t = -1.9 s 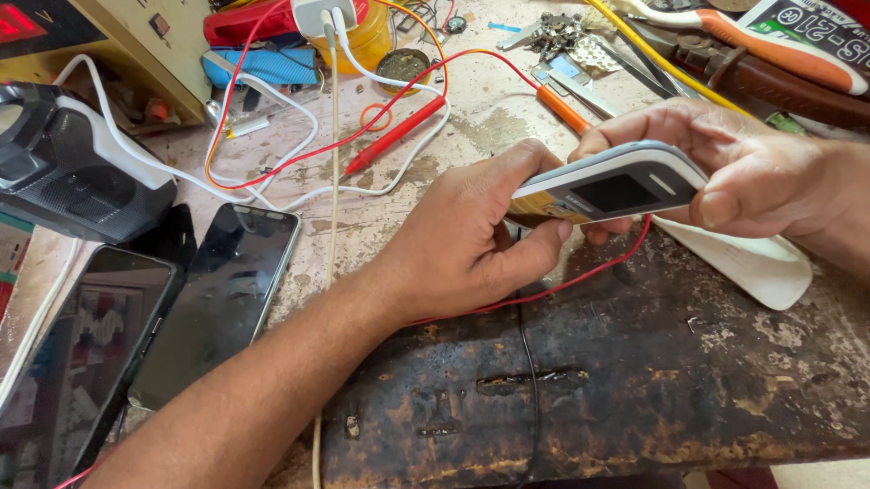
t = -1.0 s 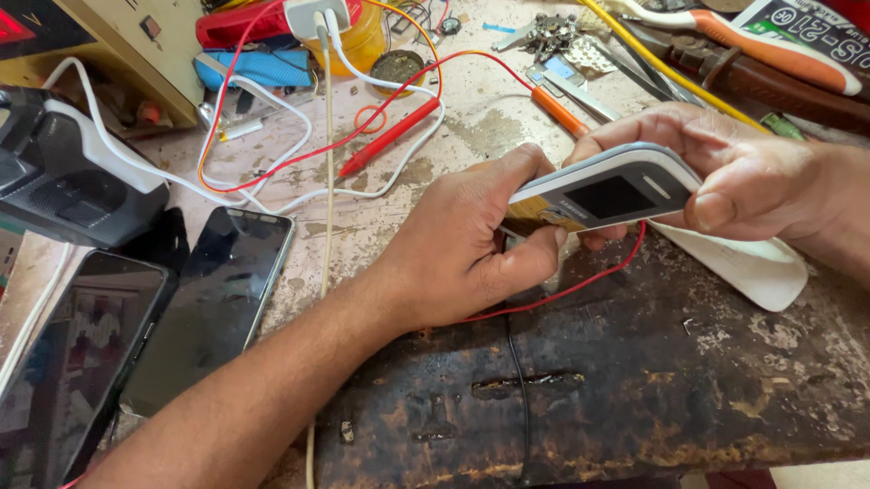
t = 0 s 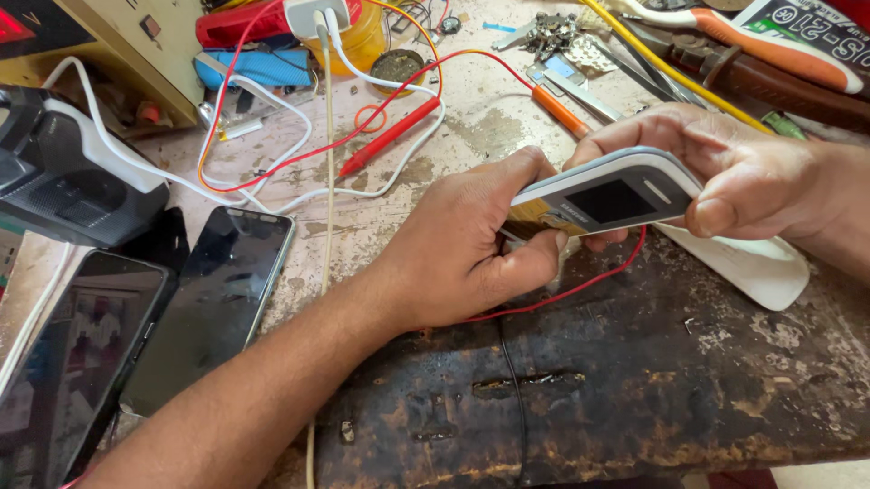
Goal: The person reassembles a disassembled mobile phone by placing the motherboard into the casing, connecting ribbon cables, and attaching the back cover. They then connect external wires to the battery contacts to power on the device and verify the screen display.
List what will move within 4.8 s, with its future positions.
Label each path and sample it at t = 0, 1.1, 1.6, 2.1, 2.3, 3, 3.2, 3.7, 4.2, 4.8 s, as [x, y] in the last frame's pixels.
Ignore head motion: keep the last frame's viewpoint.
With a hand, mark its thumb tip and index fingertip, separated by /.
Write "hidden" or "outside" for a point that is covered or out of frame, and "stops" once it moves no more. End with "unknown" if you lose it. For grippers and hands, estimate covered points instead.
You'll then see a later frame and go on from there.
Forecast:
white and grey keypad phone: [605, 194] [603, 198] [603, 191] [608, 169] [611, 174] [605, 190] stops
red power lead: [578, 288] [578, 289] [577, 282] [586, 254] [581, 260] [569, 277] stops
left hand: [552, 244]/[543, 205] [550, 244]/[548, 208] [562, 239]/[549, 197] [555, 238]/[570, 119] [547, 237]/[582, 124] [544, 212]/[563, 195] [536, 215]/[573, 169] [541, 215]/[577, 156] [544, 214]/[581, 147] [543, 216]/[584, 149]
right hand: [707, 224]/[578, 199] [705, 225]/[575, 199] [707, 208]/[576, 172] [701, 189]/[586, 164] [696, 194]/[583, 165] [680, 211]/[572, 173] [680, 210]/[572, 174] [674, 221]/[559, 182] [687, 216]/[563, 172] [680, 215]/[566, 178]

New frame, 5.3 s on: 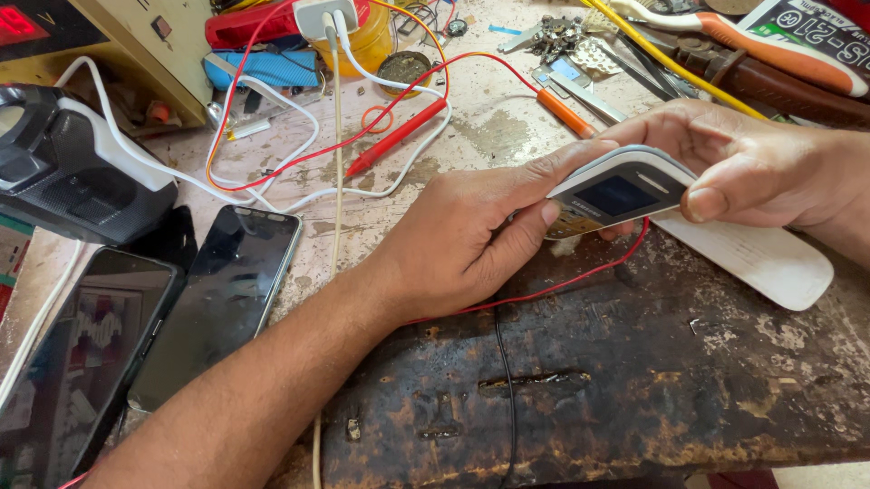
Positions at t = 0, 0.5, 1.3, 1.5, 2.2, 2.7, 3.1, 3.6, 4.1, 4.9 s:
black power lead: [503, 353] [504, 353] [503, 353] [503, 352] [501, 352] [502, 353] [497, 351] [491, 370] stops
left hand: [552, 214]/[598, 142] [557, 212]/[596, 148] [554, 215]/[599, 142] [556, 213]/[595, 150] [554, 213]/[592, 152] [550, 212]/[596, 142] [556, 208]/[590, 139] [550, 264]/[586, 151] [569, 258]/[585, 151] [558, 243]/[590, 147]
right hand: [692, 214]/[574, 173] [693, 217]/[585, 188] [686, 218]/[587, 186] [691, 216]/[574, 174] [685, 215]/[581, 176] [690, 218]/[579, 179] [694, 213]/[576, 180] [701, 218]/[580, 187] [697, 215]/[572, 179] [697, 218]/[577, 185]

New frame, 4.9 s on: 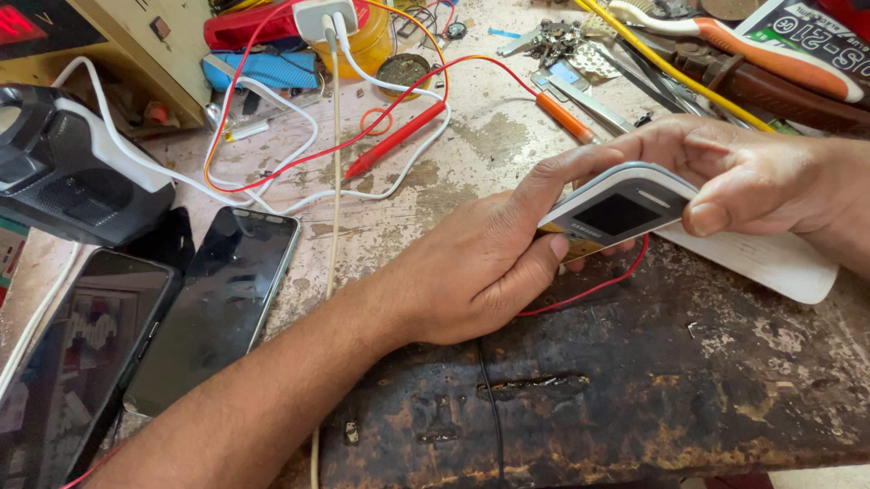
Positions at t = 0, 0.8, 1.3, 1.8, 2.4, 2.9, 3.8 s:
white and grey keypad phone: [613, 211] [611, 208] [607, 248] [538, 241] [544, 250] stops
red power lead: [587, 292] [593, 294] [556, 271] [582, 223] [598, 220] hidden hidden
black power lead: [485, 375] [483, 374] [489, 363] [460, 351] stops
left hand: [557, 247]/[589, 151] [569, 261]/[589, 151] [557, 257]/[597, 154] [527, 202]/[559, 160] [539, 216]/[577, 199] [549, 216]/[573, 194] [540, 221]/[569, 189]
right hand: [696, 222]/[575, 188] [696, 222]/[573, 187] [683, 284]/[581, 206] [587, 280]/[579, 228] [599, 252]/[583, 217] [602, 243]/[589, 230] [613, 240]/[586, 242]

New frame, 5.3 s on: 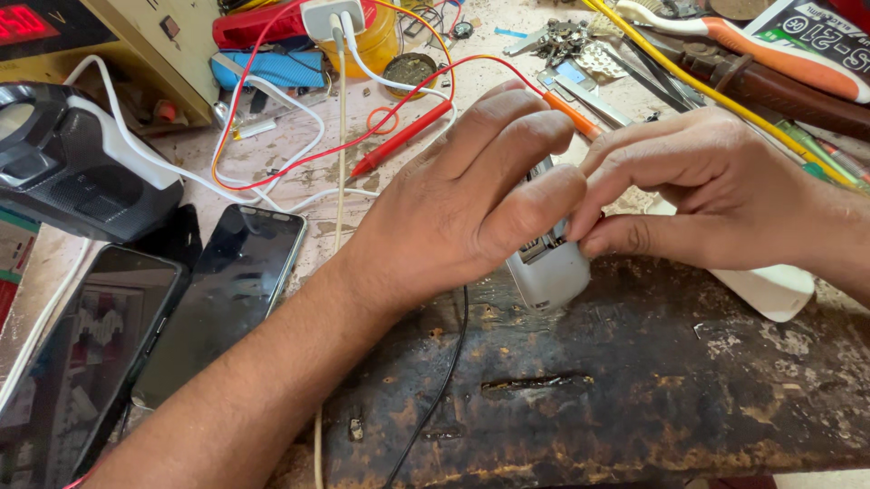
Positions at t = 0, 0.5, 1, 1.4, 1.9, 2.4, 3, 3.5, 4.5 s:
red power lead: hidden [564, 191] [567, 216] [577, 220] [593, 239] [586, 268] [585, 262] [566, 298] [566, 309]
left hand: [533, 211]/[564, 171] [520, 224]/[536, 135] [522, 210]/[553, 149] [529, 203]/[549, 139] [527, 203]/[555, 157] [532, 203]/[559, 179] [537, 201]/[559, 159] [534, 201]/[558, 162] [531, 202]/[551, 151]
right hand: [603, 252]/[590, 234] [597, 192]/[585, 180] [596, 207]/[586, 205] [624, 201]/[572, 206] [596, 214]/[591, 196] [606, 226]/[584, 203] [600, 228]/[587, 198] [597, 228]/[592, 199] [597, 247]/[575, 223]

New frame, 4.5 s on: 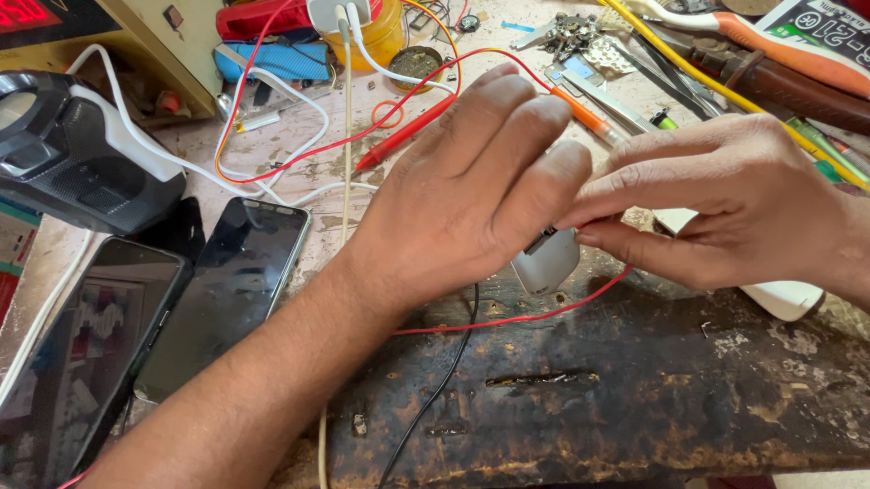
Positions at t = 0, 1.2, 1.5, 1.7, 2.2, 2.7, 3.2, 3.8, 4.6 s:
white and grey keypad phone: [544, 247] [579, 180] [584, 179] [590, 175] [597, 184] [598, 186] [600, 187] [595, 190] [609, 173]
red power lead: [571, 307] [572, 289] [570, 291] [572, 286] [575, 287] [575, 289] [575, 289] [573, 289] [571, 263]
black power lead: [462, 350] [509, 354] [501, 354] [499, 355] [496, 355] [496, 355] [496, 354] [496, 354] [488, 355]
left hand: [537, 199]/[559, 146] [541, 221]/[540, 169] [542, 218]/[547, 183] [545, 218]/[536, 185] [550, 223]/[551, 183] [549, 223]/[551, 186] [550, 222]/[551, 185] [554, 221]/[564, 179] [545, 190]/[568, 152]
right hand: [603, 245]/[581, 220] [671, 210]/[570, 176] [675, 204]/[572, 177] [691, 196]/[582, 178] [690, 211]/[589, 186] [696, 213]/[590, 188] [697, 216]/[588, 189] [684, 213]/[603, 203] [690, 190]/[597, 170]

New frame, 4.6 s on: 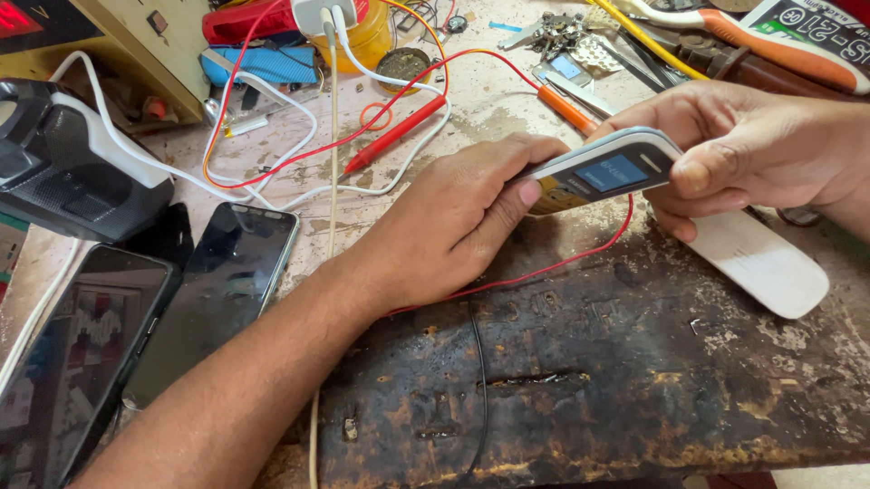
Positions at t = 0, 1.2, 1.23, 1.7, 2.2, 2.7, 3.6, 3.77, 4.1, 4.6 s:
red power lead: [564, 262] [563, 269] [563, 269] [562, 271] [561, 272] [563, 273] [561, 271] [564, 272] [563, 274] [559, 279]
right hand: [680, 188]/[588, 169] [677, 191]/[594, 170] [674, 193]/[594, 171] [672, 192]/[590, 172] [672, 195]/[588, 173] [671, 198]/[586, 172] [674, 194]/[585, 169] [677, 197]/[588, 171] [675, 200]/[588, 173] [667, 201]/[577, 174]

